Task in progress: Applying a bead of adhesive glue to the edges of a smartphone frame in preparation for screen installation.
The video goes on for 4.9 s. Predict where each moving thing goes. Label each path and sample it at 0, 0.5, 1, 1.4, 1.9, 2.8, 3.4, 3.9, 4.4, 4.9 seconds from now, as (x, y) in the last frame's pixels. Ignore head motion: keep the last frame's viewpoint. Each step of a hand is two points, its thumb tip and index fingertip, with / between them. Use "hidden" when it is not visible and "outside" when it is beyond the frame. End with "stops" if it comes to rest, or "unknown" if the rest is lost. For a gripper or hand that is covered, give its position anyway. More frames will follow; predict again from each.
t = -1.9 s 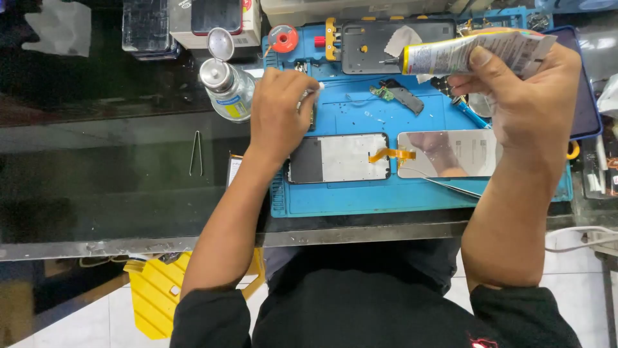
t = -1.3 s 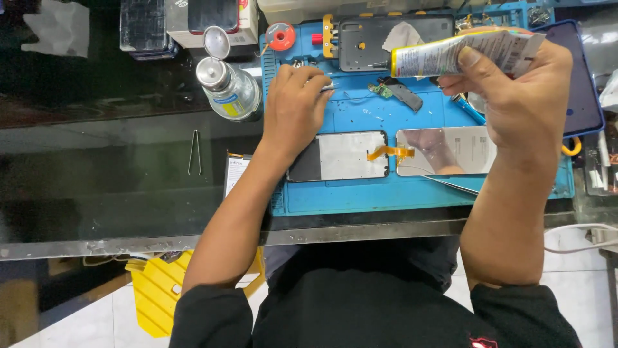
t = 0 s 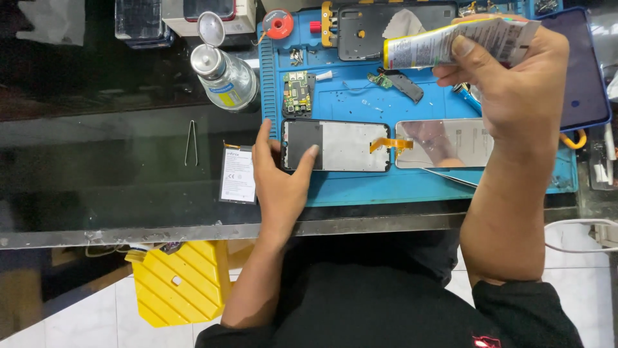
yellow and silver glue tube: (456, 44) (377, 90) (364, 95) (352, 104) (347, 106) stops
left hand: (312, 150)/(266, 120) (272, 142)/(282, 124) (306, 151)/(286, 122) stops
right hand: (454, 39)/(455, 34) (376, 91)/(375, 74) (361, 97)/(362, 88) (351, 106)/(352, 93) (344, 109)/(345, 96) stops

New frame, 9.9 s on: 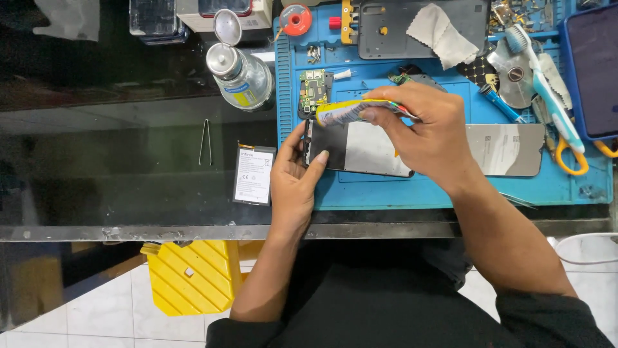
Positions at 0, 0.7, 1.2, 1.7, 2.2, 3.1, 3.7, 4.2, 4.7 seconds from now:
yellow and silver glue tube: (364, 110) (353, 126) (352, 144) stops
right hand: (364, 110)/(366, 98) (354, 128)/(358, 116) (358, 151)/(361, 142) (358, 153)/(361, 142) (360, 152)/(363, 143) stops

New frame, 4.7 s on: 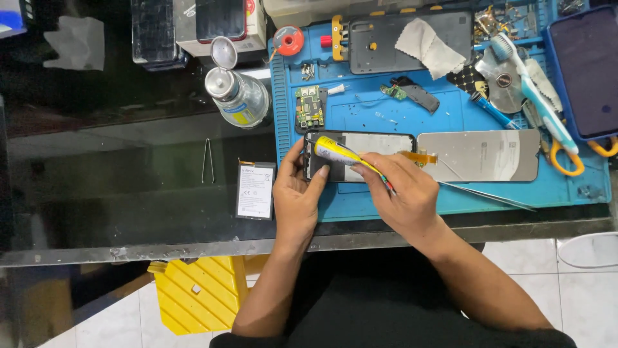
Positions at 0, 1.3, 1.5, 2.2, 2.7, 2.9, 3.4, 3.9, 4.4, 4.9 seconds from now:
yellow and silver glue tube: (350, 159) (336, 171) (338, 171) (340, 167) (343, 165) (341, 166) (338, 167) (342, 165) (351, 165) (584, 158)
right hand: (357, 163)/(359, 156) (347, 183)/(344, 172) (348, 185)/(346, 174) (351, 184)/(350, 170) (355, 183)/(356, 169) (352, 183)/(353, 169) (349, 183)/(350, 170) (354, 182)/(354, 168) (363, 180)/(365, 166) (585, 161)/(580, 158)

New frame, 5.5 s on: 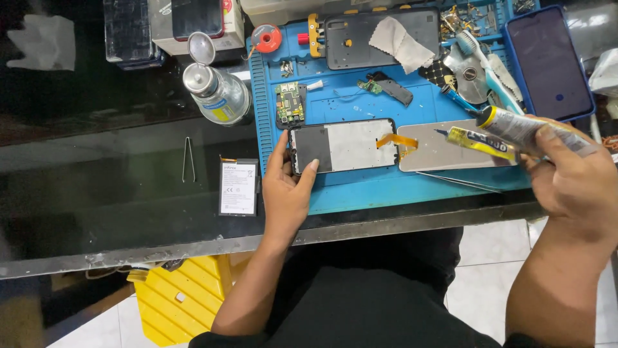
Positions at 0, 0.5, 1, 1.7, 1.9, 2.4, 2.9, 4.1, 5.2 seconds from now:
yellow and silver glue tube: (533, 133) (546, 122) (540, 124) (416, 168) (373, 164) (365, 166) (343, 165) stops
black and silver phone frame: (344, 146) (355, 149) (362, 154) stops
phone screen with orange flex cable: (458, 146) (469, 139) (475, 139) stops
left hand: (315, 163)/(286, 132) (327, 170)/(296, 138) (342, 184)/(299, 136) (339, 188)/(303, 142) (340, 190)/(302, 143) (339, 191)/(299, 141) (329, 190)/(274, 133) (328, 185)/(325, 167) (328, 185)/(324, 167)
right hand: (541, 126)/(532, 125) (553, 113)/(550, 116) (547, 119)/(547, 115) (426, 170)/(428, 161) (380, 165)/(381, 156) (373, 172)/(377, 162) (353, 175)/(353, 165) (347, 181)/(343, 169) (351, 177)/(348, 167)

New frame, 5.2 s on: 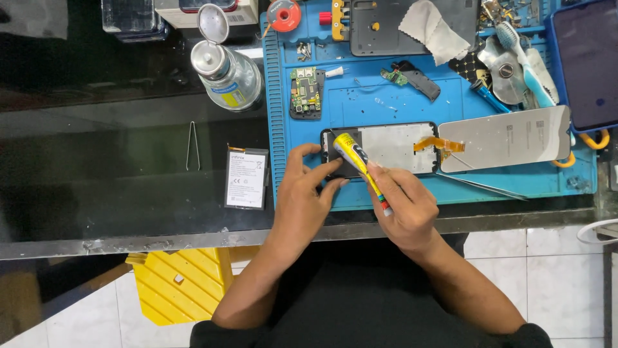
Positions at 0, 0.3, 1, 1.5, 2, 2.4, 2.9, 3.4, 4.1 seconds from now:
yellow and silver glue tube: (359, 164) (361, 164) (358, 165) (364, 165) (368, 165) (370, 164) (375, 163) (380, 164) (384, 164)
right hand: (368, 176)/(367, 166) (370, 176)/(368, 166) (367, 175)/(365, 165) (372, 174)/(372, 164) (375, 176)/(376, 164) (379, 176)/(380, 164) (383, 176)/(386, 163) (387, 175)/(391, 165) (391, 176)/(396, 164)

